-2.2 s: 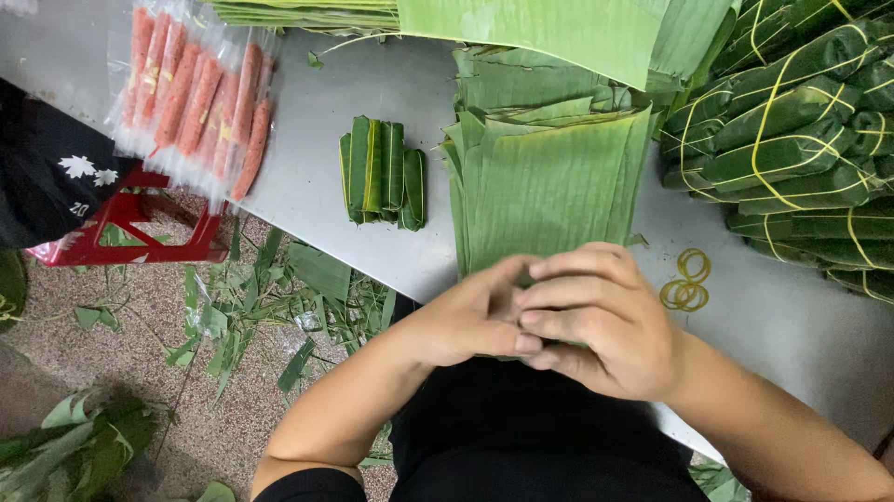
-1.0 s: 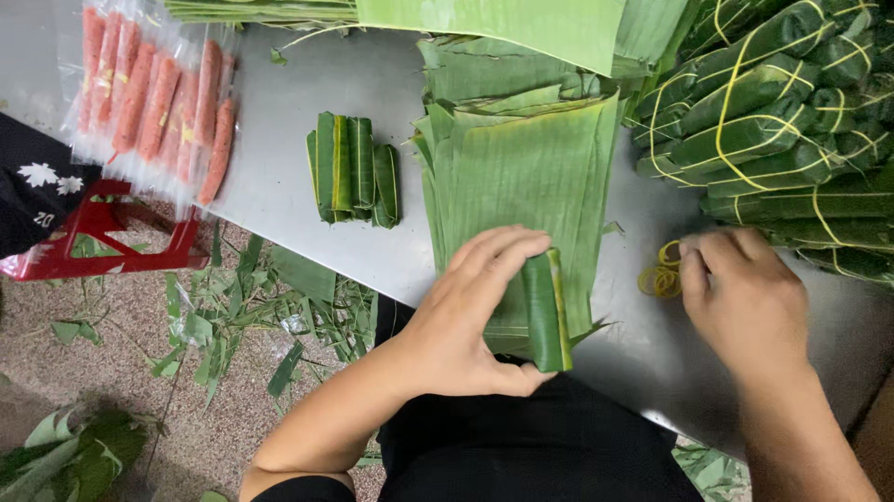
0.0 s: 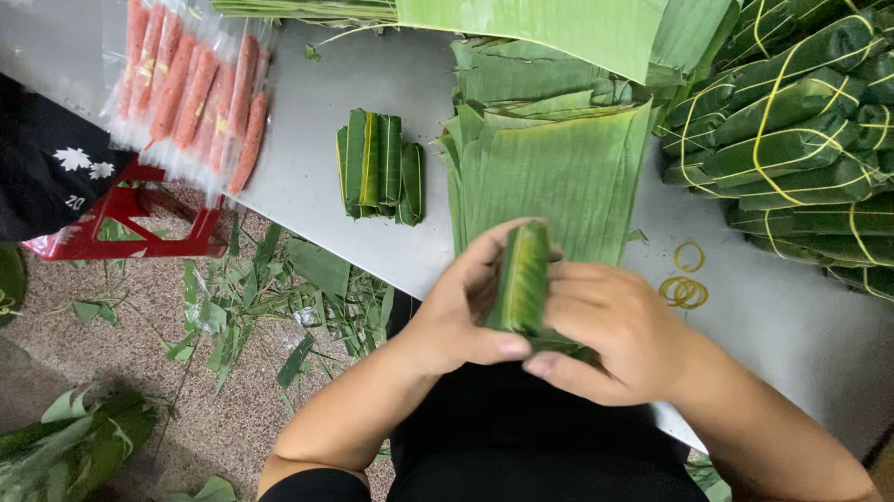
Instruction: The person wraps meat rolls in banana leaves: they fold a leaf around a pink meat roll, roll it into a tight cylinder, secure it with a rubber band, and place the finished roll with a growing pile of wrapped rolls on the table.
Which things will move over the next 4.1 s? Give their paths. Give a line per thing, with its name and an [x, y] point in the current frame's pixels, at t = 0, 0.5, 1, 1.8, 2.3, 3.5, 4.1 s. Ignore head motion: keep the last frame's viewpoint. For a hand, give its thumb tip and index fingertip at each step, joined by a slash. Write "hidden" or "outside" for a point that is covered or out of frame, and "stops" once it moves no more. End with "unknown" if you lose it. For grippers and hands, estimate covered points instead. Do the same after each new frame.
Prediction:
banana leaf wrapped roll: [522, 282] [516, 313] [523, 322] [433, 182] stops
yellow rubber band: [587, 262] [559, 259] [558, 315] hidden hidden hidden hidden
large banana leaf: [538, 27] [538, 27] [538, 27] [584, 16] [518, 140] [427, 156] [292, 183]
left hand: [521, 335]/[526, 215] [546, 353]/[484, 269] [521, 387]/[537, 253] [454, 206]/[475, 162] [347, 116]/[400, 98] [364, 181]/[382, 146] [266, 165]/[281, 131]
right hand: [541, 358]/[558, 332] [551, 292]/[530, 226] [559, 283]/[529, 281] [613, 38]/[569, 68] [614, 247]/[595, 247] [550, 176]/[539, 169] [522, 79]/[526, 18]

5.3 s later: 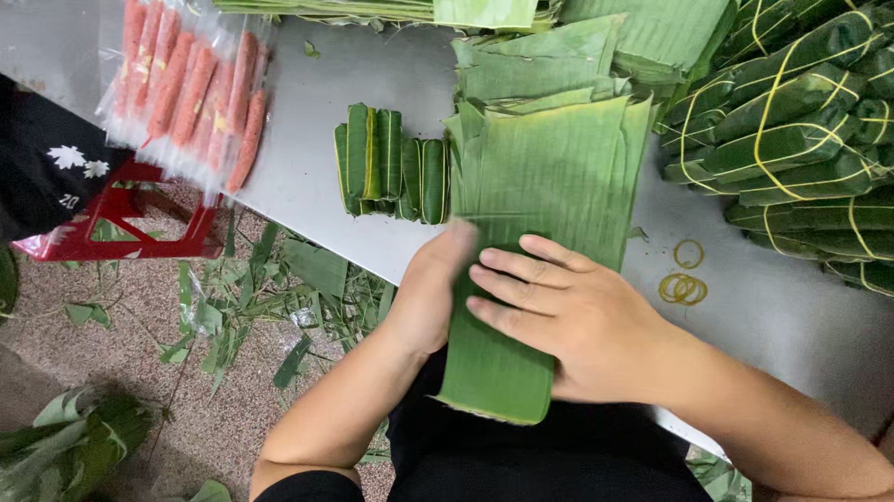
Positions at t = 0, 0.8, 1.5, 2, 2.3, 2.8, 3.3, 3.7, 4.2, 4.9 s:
large banana leaf: [503, 321] [597, 192] [546, 224] [543, 223] [543, 223] [541, 221] [539, 206] [538, 187] [518, 241] hidden
pink meat roll in plastic: [240, 84] [240, 84] [386, 190] [486, 264] [538, 265] [535, 259] hidden hidden hidden hidden
banana leaf wrapped roll: hidden hidden hidden hidden hidden hidden [535, 237] [537, 198] [526, 241] [531, 247]
pink meat roll in plastic: [249, 141] [249, 141] [306, 114] [276, 166] stops
left hand: [461, 229]/[499, 223] [291, 153]/[293, 147] [303, 142]/[282, 138] [491, 264]/[506, 265] [493, 261]/[470, 278] [522, 301]/[522, 273] [519, 256]/[512, 226] [523, 212]/[517, 186] [498, 329]/[501, 309] [518, 267]/[515, 236]
right hand: [508, 361]/[478, 297] [609, 230]/[614, 209] [532, 296]/[506, 266] [556, 292]/[561, 288] [584, 273]/[611, 280] [551, 293]/[550, 268] [550, 255]/[553, 225] [551, 212]/[549, 186] [537, 267]/[531, 230] [539, 266]/[544, 232]

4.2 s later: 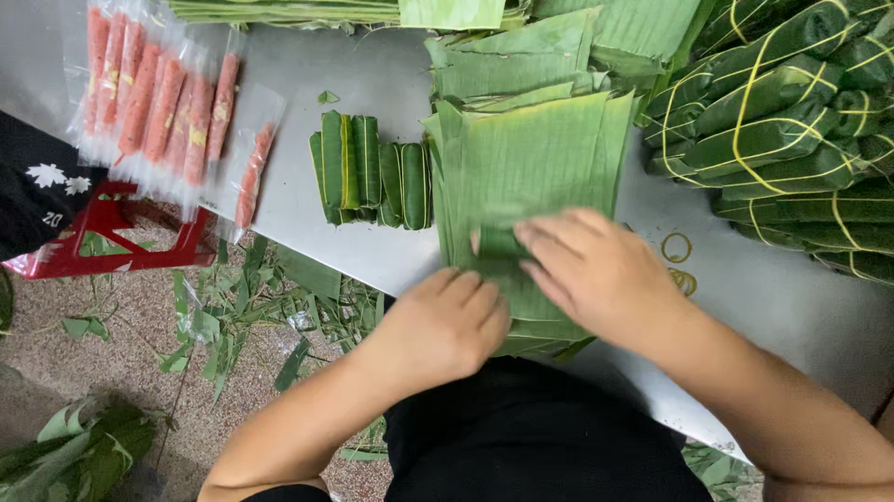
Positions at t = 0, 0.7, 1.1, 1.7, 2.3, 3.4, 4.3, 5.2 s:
banana leaf wrapped roll: [514, 240] [519, 245] [524, 217] [505, 189] [512, 245] hidden [547, 309] [490, 244]
yellow rubber band: [676, 247] [676, 247] [676, 247] [676, 247] [676, 247] [676, 247] [676, 247] [505, 283]
left hand: [490, 329]/[492, 309] [507, 265]/[503, 235] [509, 238]/[511, 202] [516, 213]/[492, 156] [518, 273]/[508, 220] [554, 339]/[566, 282] [546, 367]/[538, 254] [511, 293]/[458, 174]
right hand: [526, 266]/[518, 229] [528, 264]/[532, 229] [535, 235]/[536, 193] [541, 211]/[534, 155] [530, 308]/[506, 260] [547, 370]/[544, 321] [674, 241]/[678, 216] [541, 364]/[545, 343]

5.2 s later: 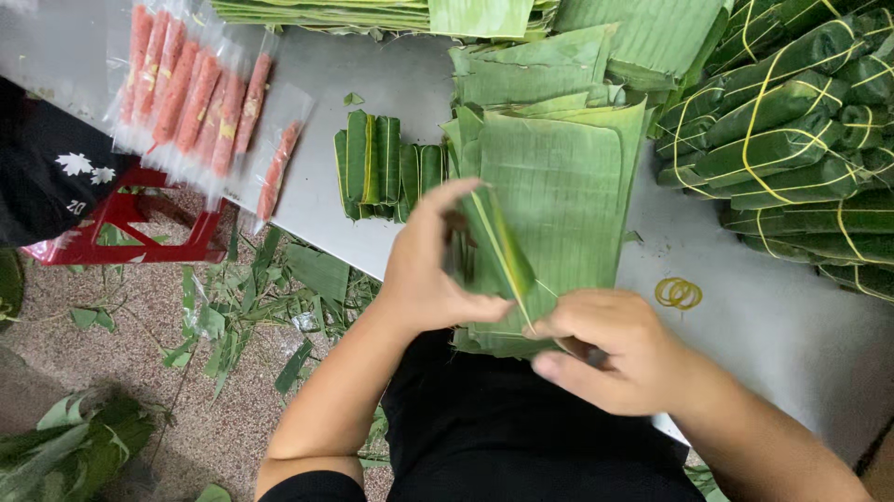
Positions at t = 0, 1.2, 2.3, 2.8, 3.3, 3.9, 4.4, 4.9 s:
banana leaf wrapped roll: [500, 248] [554, 295] hidden [448, 166] stops
yellow rubber band: [514, 286] [588, 314] hidden hidden hidden hidden hidden hidden
banana leaf strip: [481, 18] [481, 18] [495, 164] [322, 164] [560, 305] [553, 353] [554, 213] [541, 232]
pink meat roll in plastic: [277, 172] [277, 172] [277, 172] [277, 172] [277, 172] [277, 172] [284, 152] [389, 256]
left hand: [519, 297]/[473, 178] [563, 365]/[550, 224] [471, 204]/[483, 200] [318, 175]/[344, 162] [547, 262]/[573, 269] [569, 348]/[568, 324] [281, 154]/[266, 132] [408, 260]/[398, 203]
right hand: [546, 368]/[551, 348] [592, 322]/[552, 261] [548, 254]/[535, 235] [751, 216]/[736, 261] [626, 223]/[612, 194] [571, 300]/[606, 288] [557, 275]/[533, 248] [526, 305]/[524, 234]

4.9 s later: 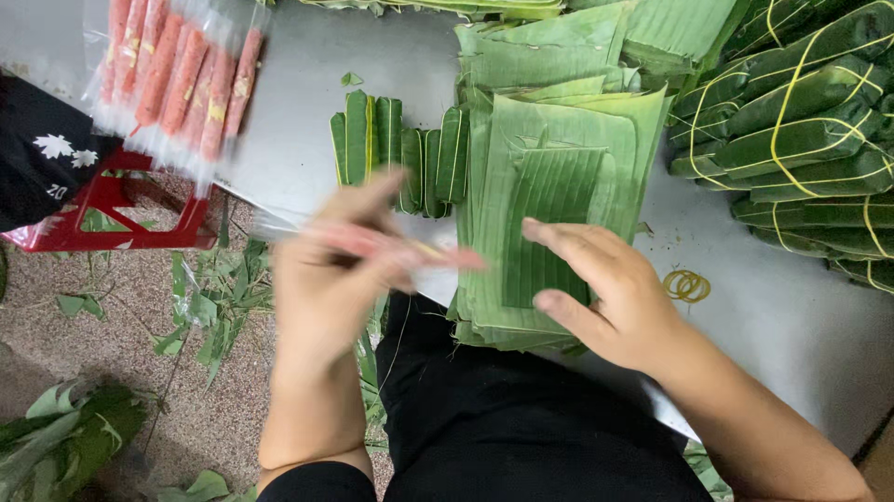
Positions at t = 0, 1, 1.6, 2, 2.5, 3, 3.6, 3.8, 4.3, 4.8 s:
banana leaf strip: [550, 223] [547, 219] [548, 212] [543, 197] [542, 242] [540, 233] hidden hidden hidden hidden
pink meat roll in plastic: [391, 247] [546, 262] hidden hidden hidden hidden hidden hidden hidden hidden
banana leaf wrapped roll: hidden hidden [544, 257] [534, 221] [551, 274] [544, 263] [536, 210] [536, 201] [528, 171] [528, 242]
left hand: [409, 250]/[398, 191] [521, 289]/[521, 256] [519, 281]/[522, 249] [520, 321]/[522, 293] [532, 284]/[541, 264] [535, 285]/[532, 259] [526, 227]/[517, 199] [523, 226]/[521, 193] [517, 199]/[519, 140] [524, 263]/[532, 234]
right hand: [530, 297]/[529, 224] [565, 276]/[582, 265] [564, 282]/[562, 245] [561, 245]/[555, 215] [557, 283]/[555, 266] [554, 286]/[549, 248] [547, 224]/[549, 194] [551, 221]/[547, 180] [545, 195]/[543, 149] [549, 278]/[567, 181]

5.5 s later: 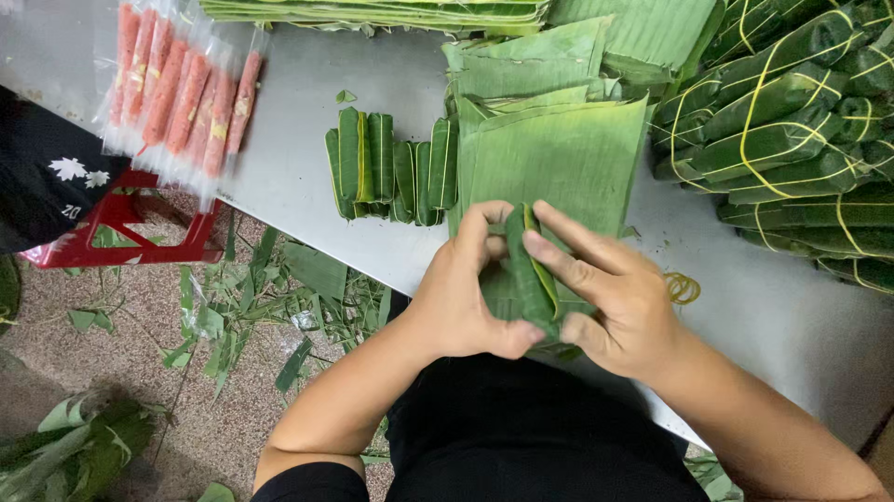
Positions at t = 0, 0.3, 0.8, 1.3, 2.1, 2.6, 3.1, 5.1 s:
banana leaf wrapped roll: [532, 272] [540, 295] [538, 296] [567, 321] [580, 330] [511, 249] [415, 196] [418, 161]
yellow rubber band: hidden hidden hidden hidden [636, 290] [516, 284] [505, 281] hidden
left hand: [536, 333]/[512, 215] [535, 320]/[538, 244] [538, 342]/[536, 256] [539, 356]/[573, 262] [566, 405]/[578, 257] [525, 322]/[489, 197] [440, 254]/[440, 163] [435, 224]/[426, 171]
right hand: [548, 325]/[540, 243] [537, 327]/[533, 292] [553, 357]/[541, 314] [593, 282]/[584, 266] [651, 297]/[657, 282] [545, 364]/[544, 346] [584, 404]/[564, 384] unknown

